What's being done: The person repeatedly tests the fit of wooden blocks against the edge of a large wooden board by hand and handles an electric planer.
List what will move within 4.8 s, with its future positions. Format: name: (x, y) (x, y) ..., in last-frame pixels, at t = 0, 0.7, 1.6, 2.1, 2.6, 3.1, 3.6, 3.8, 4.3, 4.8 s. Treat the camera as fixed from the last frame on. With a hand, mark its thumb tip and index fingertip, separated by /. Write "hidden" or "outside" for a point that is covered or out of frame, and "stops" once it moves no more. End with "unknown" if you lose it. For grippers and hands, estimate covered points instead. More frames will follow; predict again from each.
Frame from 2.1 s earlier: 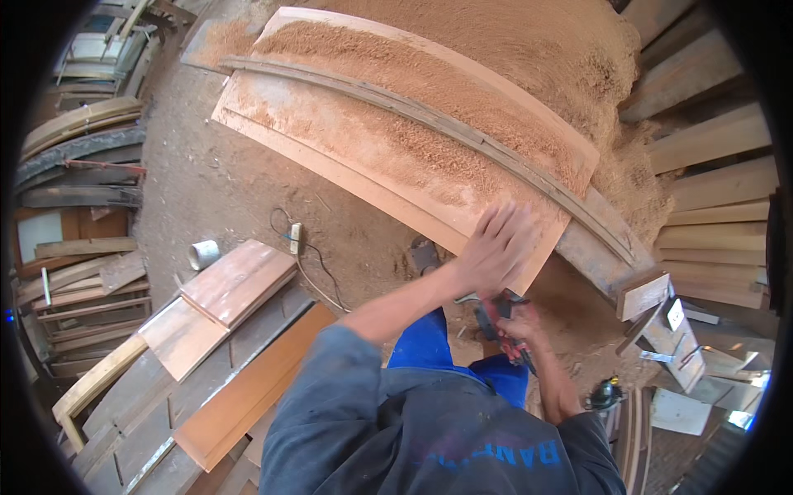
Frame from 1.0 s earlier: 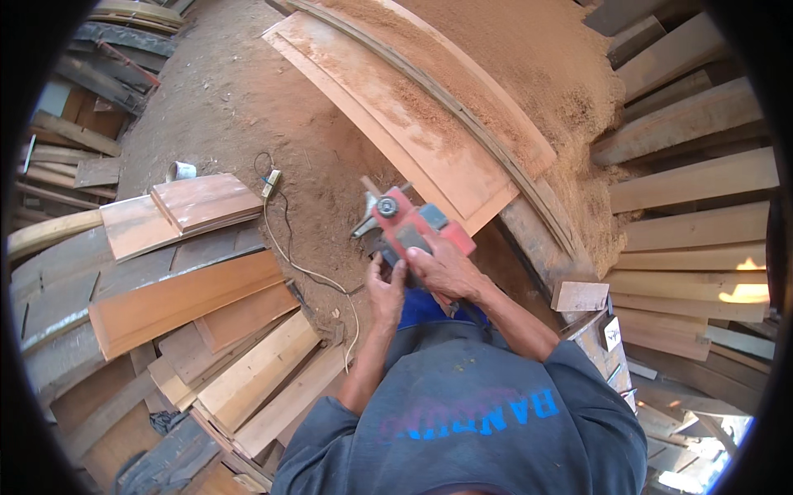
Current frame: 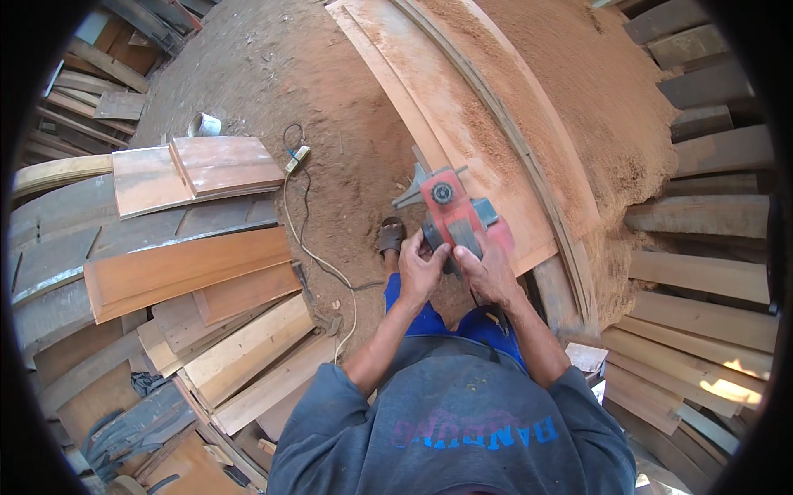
red electric planer: (456, 218) (421, 139) (452, 215) (406, 130) (375, 79) (350, 40) (319, 7) (315, 51) (420, 216) (473, 304)
left hand: (447, 247)/(432, 226) (405, 150)/(403, 147) (442, 244)/(425, 224) (397, 154)/(384, 142) (367, 97)/(357, 93) (340, 49)/(339, 52) (310, 15)/(311, 26) (307, 73)/(301, 79) (387, 115)/(387, 119) (379, 103)/(383, 110)
right hand: (456, 250)/(463, 243) (409, 138)/(416, 147) (450, 249)/(459, 244) (394, 139)/(408, 147) (358, 77)/(375, 92) (328, 31)/(349, 47) outside/(305, 13) (289, 52)/(307, 56) (402, 213)/(420, 218) (463, 285)/(471, 287)

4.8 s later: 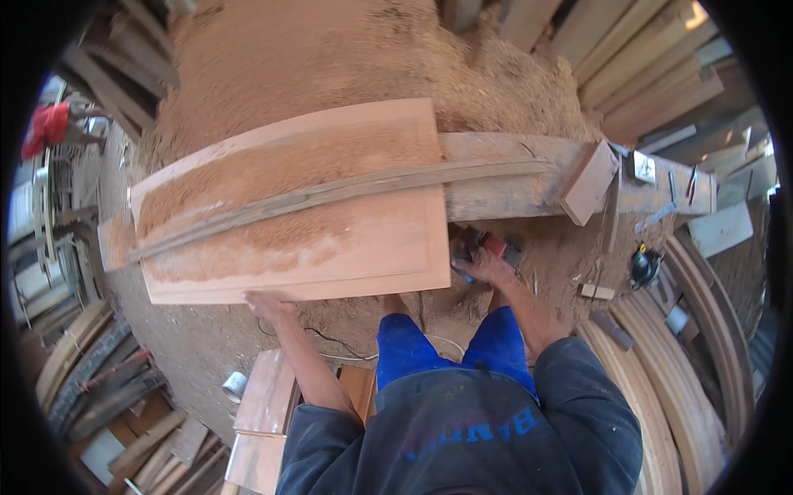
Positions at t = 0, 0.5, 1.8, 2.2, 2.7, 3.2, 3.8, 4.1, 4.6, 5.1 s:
red electric planer: (484, 254) hidden (488, 235) stops
small grooved wooden block: (591, 182) (591, 182) (609, 185) (577, 207) (344, 316) (277, 373) (283, 321) (262, 304) (190, 295) (249, 303)
left hand: (246, 283)/(256, 274) (234, 283)/(229, 278) (445, 292)/(446, 292) (413, 260)/(409, 239) (319, 343)/(331, 266) (273, 370)/(277, 328) (287, 311)/(288, 292) (265, 294)/(268, 282) (180, 290)/(189, 285) (245, 292)/(250, 286)
right hand: (457, 261)/(467, 245) (497, 250)/(504, 243) (567, 188)/(601, 190) (603, 234)/(559, 184) (486, 265)/(372, 269) (318, 330)/(295, 280) (276, 193)/(272, 155) (282, 194)/(276, 155) (296, 193)/(287, 155) (275, 198)/(274, 163)

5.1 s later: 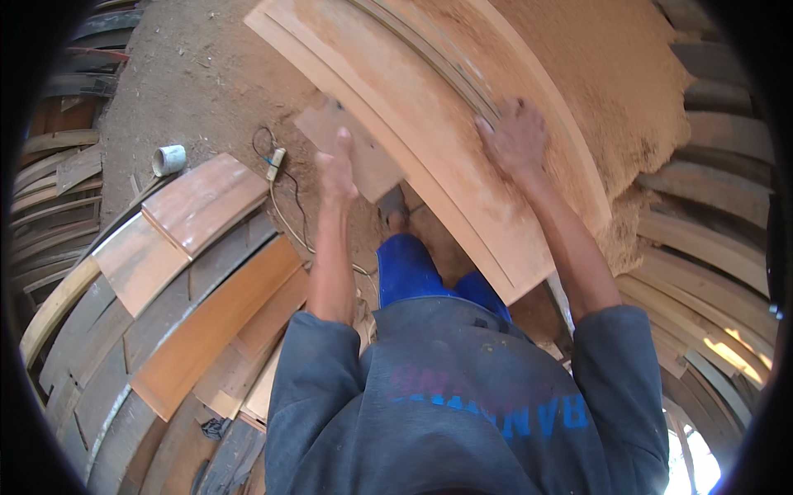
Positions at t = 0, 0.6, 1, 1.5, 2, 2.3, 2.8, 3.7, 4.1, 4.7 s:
small grooved wooden block: (349, 150) (458, 265) (406, 290) (440, 296) (444, 239) (444, 244) (355, 222) (317, 105) (271, 70) (361, 155)
left hand: (347, 133)/(347, 129) (467, 271)/(447, 252) (383, 312)/(408, 267) (415, 284)/(441, 271) (442, 240)/(431, 219) (437, 234)/(427, 218) (344, 199)/(353, 192) (301, 87)/(302, 85) (262, 50)/(261, 62) (355, 140)/(343, 133)
right hand: (480, 121)/(507, 102) (473, 108)/(505, 89) (479, 110)/(512, 90) (480, 110)/(512, 91) (481, 113)/(511, 95) (485, 118)/(516, 97) (489, 126)/(517, 101) (494, 136)/(521, 110) (492, 137)/(519, 109) (479, 117)/(509, 99)

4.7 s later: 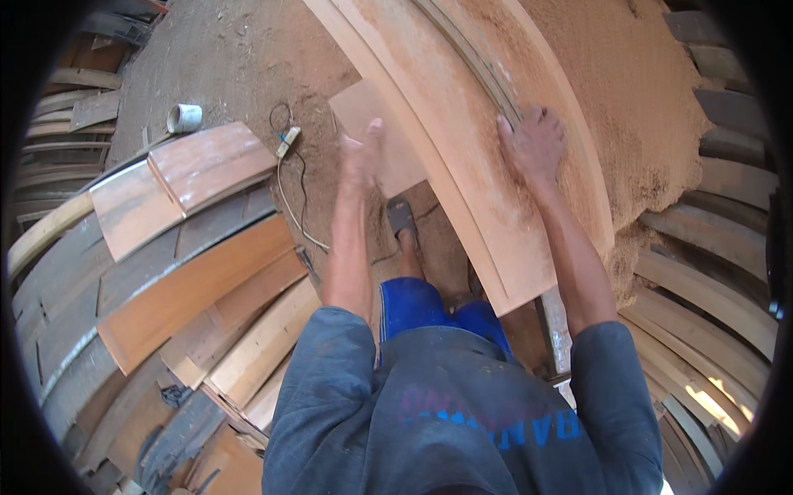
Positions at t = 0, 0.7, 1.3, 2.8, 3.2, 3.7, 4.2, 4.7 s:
red electric planer: (476, 282) (476, 282) (476, 282) (482, 291) (476, 295) (489, 330) (449, 307) (501, 330)
small grooved wooden block: (379, 137) (432, 234) (443, 318) (577, 360) stops
left hand: (376, 121)/(365, 113) (442, 236)/(421, 220) (453, 327)/(441, 309) (462, 249)/(462, 229) (456, 249)/(462, 225) (479, 313)/(477, 311) (432, 323)/(419, 309) (490, 347)/(482, 325)
right hand: (502, 121)/(534, 110) (498, 115)/(532, 107) (515, 216)/(534, 196) (465, 293)/(470, 292) (475, 286)/(480, 286) (477, 321)/(477, 308) (448, 330)/(451, 318) (502, 358)/(502, 355)

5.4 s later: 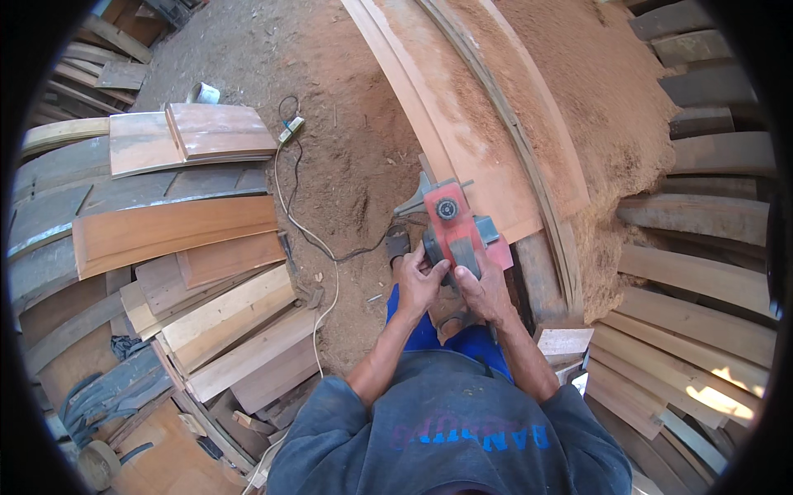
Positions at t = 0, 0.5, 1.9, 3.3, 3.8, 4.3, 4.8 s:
red electric planer: (457, 231) (432, 171) (458, 280) (457, 299) stops
small grooved wooden block: (564, 342) (564, 342) (564, 342) (564, 342) (558, 335) (472, 275) (448, 255)
left hand: (447, 262)/(442, 240) (425, 204)/(418, 185) (413, 154)/(410, 161) (396, 125)/(394, 122) (459, 324)/(462, 313) (465, 289)/(464, 267) (451, 248)/(438, 231)
right hand: (457, 269)/(461, 262) (428, 201)/(439, 205) (437, 277)/(450, 269) (449, 304)/(456, 302) (548, 323)/(570, 341) (465, 310)/(495, 278) (509, 141)/(528, 127)

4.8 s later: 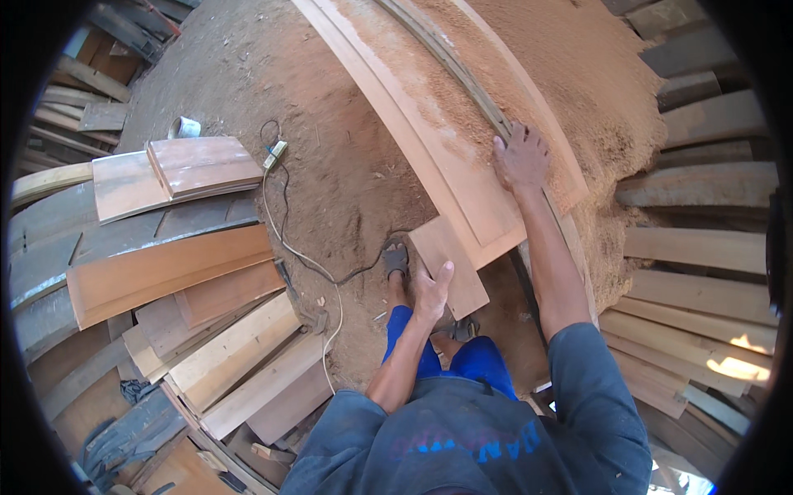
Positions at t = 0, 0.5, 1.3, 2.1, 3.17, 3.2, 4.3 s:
small grooved wooden block: (449, 267) (441, 269) (428, 264) (422, 229) (323, 75) (322, 73) (392, 176)
left hand: (450, 260)/(434, 242) (446, 256)/(428, 246) (429, 249)/(416, 239) (416, 205)/(408, 205) (309, 41)/(316, 49) (308, 40)/(314, 48) (394, 159)/(381, 154)
right hand: (496, 138)/(514, 121) (498, 147)/(517, 131) (493, 139)/(513, 123) (498, 149)/(517, 132) (509, 168)/(525, 145) (509, 169)/(525, 146) (497, 142)/(517, 128)

